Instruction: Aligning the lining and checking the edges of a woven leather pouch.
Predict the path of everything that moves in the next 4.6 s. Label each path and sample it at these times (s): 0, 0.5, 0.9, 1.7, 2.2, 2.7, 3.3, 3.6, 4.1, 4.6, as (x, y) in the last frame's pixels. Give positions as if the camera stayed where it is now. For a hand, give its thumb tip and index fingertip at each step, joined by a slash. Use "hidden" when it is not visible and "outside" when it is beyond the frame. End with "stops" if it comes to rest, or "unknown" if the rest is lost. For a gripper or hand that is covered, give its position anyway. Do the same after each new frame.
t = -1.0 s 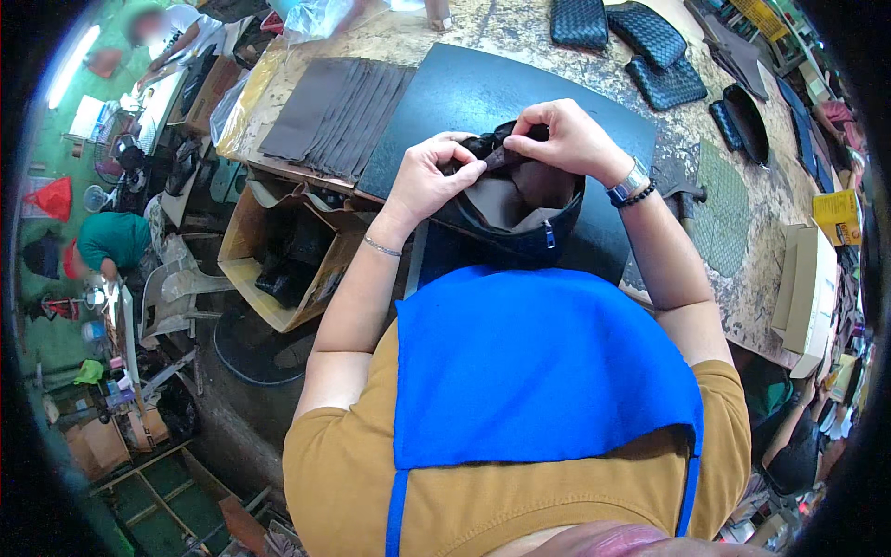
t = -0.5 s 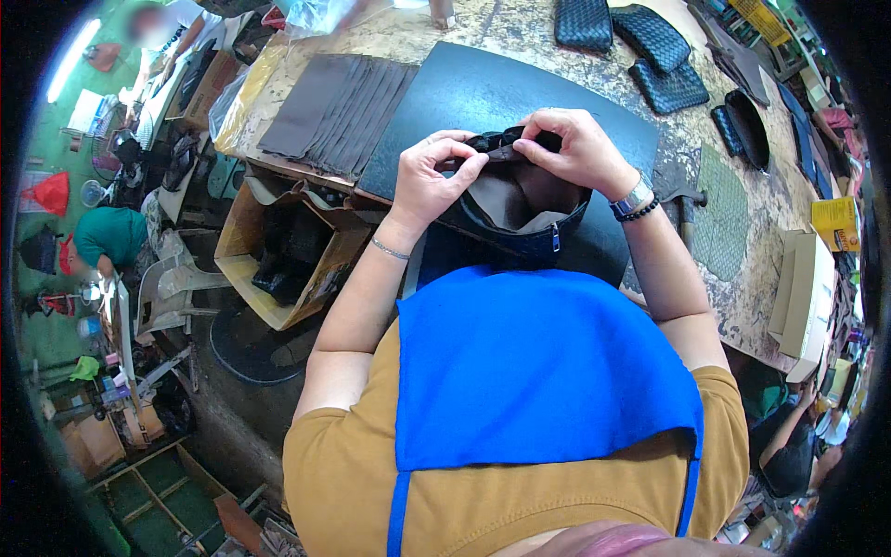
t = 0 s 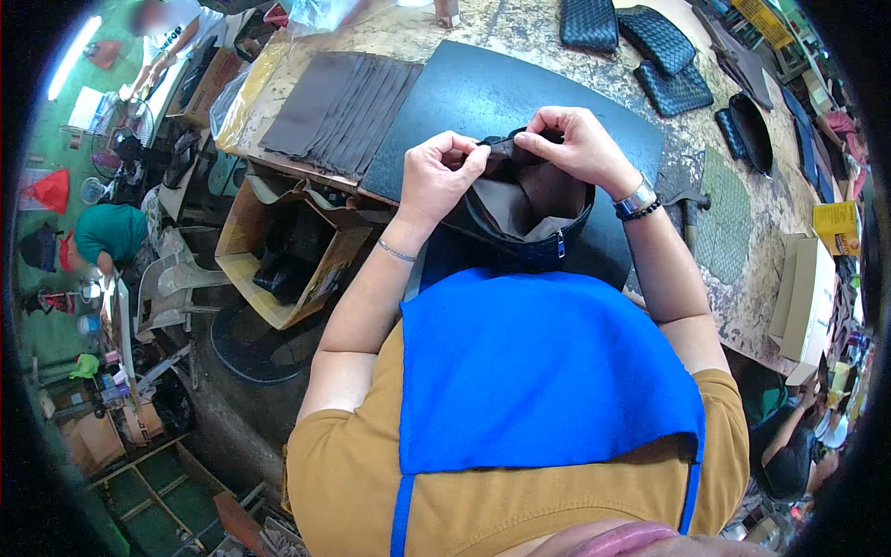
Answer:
black woven leather pouch with brown lining: (523, 199) (525, 202) (521, 204) (521, 202) (517, 204) (518, 200) (541, 142) (547, 146) (558, 148) (564, 156)
left hand: (482, 151)/(478, 152) (482, 149)/(474, 155) (490, 147)/(493, 136) (497, 143)/(492, 141) (504, 141)/(497, 139) (508, 137)/(498, 140) (547, 115)/(536, 76) (559, 129)/(541, 93) (561, 114)/(549, 97) (570, 125)/(566, 117)
right hand: (519, 139)/(530, 141) (518, 139)/(528, 137) (516, 143)/(527, 140) (534, 140)/(540, 137) (526, 139)/(536, 137) (529, 140)/(540, 137) (584, 127)/(589, 131) (584, 116)/(587, 101) (598, 118)/(601, 111) (611, 126)/(614, 120)

